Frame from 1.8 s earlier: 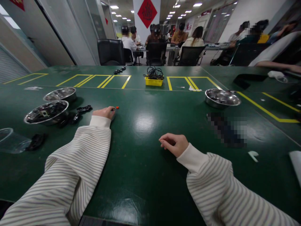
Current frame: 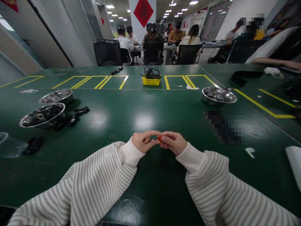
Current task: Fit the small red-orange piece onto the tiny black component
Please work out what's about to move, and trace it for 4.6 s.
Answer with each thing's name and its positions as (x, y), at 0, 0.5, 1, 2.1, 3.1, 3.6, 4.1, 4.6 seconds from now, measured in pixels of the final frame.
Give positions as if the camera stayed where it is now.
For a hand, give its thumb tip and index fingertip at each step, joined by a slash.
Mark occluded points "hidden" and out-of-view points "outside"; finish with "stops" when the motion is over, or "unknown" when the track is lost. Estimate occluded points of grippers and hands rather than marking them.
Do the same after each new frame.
small red-orange piece: (159, 138) (159, 139) (157, 140) (116, 111) (115, 110) (128, 117) (146, 127) (162, 135)
tiny black component with silver tip: (153, 141) (154, 141) (154, 140) (113, 111) (147, 132) (152, 139) stops
left hand: (158, 141)/(158, 133) (154, 143)/(153, 139) (156, 142)/(155, 139) (116, 112)/(112, 111) (147, 135)/(145, 132) (120, 110)/(115, 108) (147, 128)/(143, 125) (156, 143)/(151, 133)

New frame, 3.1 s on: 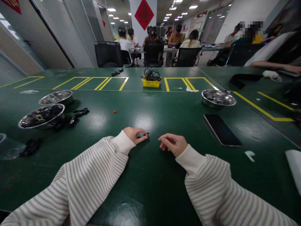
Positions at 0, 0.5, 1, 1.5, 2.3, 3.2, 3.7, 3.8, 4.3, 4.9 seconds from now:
small red-orange piece: (115, 112) (128, 119) (146, 130) (161, 138) (159, 143) (157, 143) (124, 114) (118, 113) stops
tiny black component with silver tip: (146, 134) (151, 142) (151, 142) (151, 141) (154, 143) (154, 142) (121, 114) (115, 112) (111, 111) (150, 137)
left hand: (147, 137)/(145, 134) (120, 112)/(114, 110) (146, 130)/(143, 127) (155, 145)/(151, 135) (156, 146)/(155, 141) (156, 146)/(155, 141) (123, 116)/(120, 113) (117, 115)/(114, 112) (112, 113)/(111, 111) (145, 127)/(141, 120)
right hand: (161, 139)/(159, 142) (161, 139)/(158, 141) (160, 139)/(155, 140) (160, 141)/(159, 138) (161, 145)/(158, 141) stops

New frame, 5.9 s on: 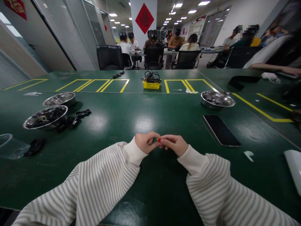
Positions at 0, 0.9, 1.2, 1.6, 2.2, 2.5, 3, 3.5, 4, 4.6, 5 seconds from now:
small red-orange piece: (159, 140) (160, 140) (159, 141) (159, 142) (144, 121) (121, 114) (121, 114) (121, 114) (125, 116) (129, 119) (158, 146)
tiny black component with silver tip: (153, 138) (156, 140) (155, 141) (155, 141) (141, 121) (118, 114) (127, 115) (155, 141) stops
left hand: (162, 144)/(159, 140) (156, 143)/(156, 139) (156, 143)/(158, 140) (156, 143)/(158, 139) (142, 123)/(140, 120) (120, 116)/(118, 114) (128, 117)/(124, 115) (154, 144)/(153, 140) (128, 118)/(124, 111) (130, 119)/(126, 118) (159, 149)/(159, 144)
right hand: (160, 141)/(158, 141) (160, 141)/(160, 141) (159, 142)/(159, 143) (159, 142)/(158, 142) (164, 136)/(160, 139) (165, 137)/(161, 141) (165, 137)/(160, 142) (166, 136)/(160, 143) (166, 136)/(160, 144) (165, 137)/(159, 145) (159, 144)/(155, 145)

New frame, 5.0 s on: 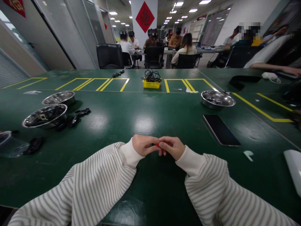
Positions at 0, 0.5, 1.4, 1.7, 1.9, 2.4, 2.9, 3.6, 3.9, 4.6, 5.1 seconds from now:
small red-orange piece: (158, 145) (161, 136) (159, 139) (159, 140) (158, 140) (122, 113) (126, 113) (126, 113) (126, 113) (161, 138) (163, 136)
tiny black component with silver tip: (155, 141) (155, 141) (155, 140) (155, 140) (155, 140) (118, 113) (113, 114) (156, 144) stops
left hand: (159, 148)/(158, 144) (157, 145)/(154, 138) (157, 143)/(155, 139) (157, 143)/(155, 139) (157, 143)/(155, 139) (121, 115)/(118, 113) (115, 116)/(113, 114) (154, 144)/(152, 136) (131, 116)/(125, 112) (160, 142)/(160, 136) (159, 145)/(156, 136)
right hand: (158, 143)/(154, 144) (160, 139)/(160, 134) (159, 142)/(159, 140) (159, 141)/(159, 139) (160, 141)/(159, 141) (163, 137)/(161, 138) (163, 139)/(161, 138) (163, 139)/(160, 139) (163, 139)/(160, 139) (161, 142)/(159, 144) (162, 139)/(163, 138)

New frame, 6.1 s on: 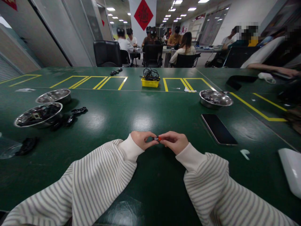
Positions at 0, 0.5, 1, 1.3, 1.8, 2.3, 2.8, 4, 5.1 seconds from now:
small red-orange piece: (159, 139) (157, 136) (114, 112) (114, 112) (114, 111) (129, 121) (150, 135) (159, 139) (152, 129)
tiny black component with silver tip: (156, 138) (153, 136) (111, 113) (115, 112) (154, 141) (154, 141) (154, 141) (154, 139) (148, 129)
left hand: (157, 142)/(154, 138) (156, 139)/(153, 135) (113, 114)/(111, 111) (117, 114)/(114, 112) (150, 137)/(146, 129) (116, 112)/(112, 111) (152, 140)/(148, 135) (155, 142)/(154, 138) (149, 131)/(146, 127)

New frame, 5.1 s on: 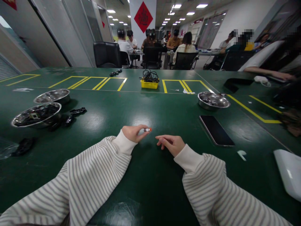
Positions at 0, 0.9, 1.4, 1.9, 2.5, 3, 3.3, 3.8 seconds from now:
small red-orange piece: (150, 130) (123, 117) (110, 111) hidden hidden (157, 139) (159, 140) (160, 139)
tiny black component with silver tip: (147, 130) (108, 113) (150, 141) stops
left hand: (148, 132)/(145, 127) (113, 114)/(108, 113) (151, 145)/(149, 138) (115, 113)/(111, 112) (110, 114)/(105, 115) (155, 140)/(153, 136) (157, 145)/(156, 136) (150, 143)/(149, 139)
right hand: (160, 139)/(156, 138) (159, 144)/(155, 144) (159, 143)/(155, 144) (158, 144)/(156, 144) (158, 145)/(155, 145) (159, 140)/(153, 139) (159, 141)/(157, 141) (158, 144)/(158, 140)

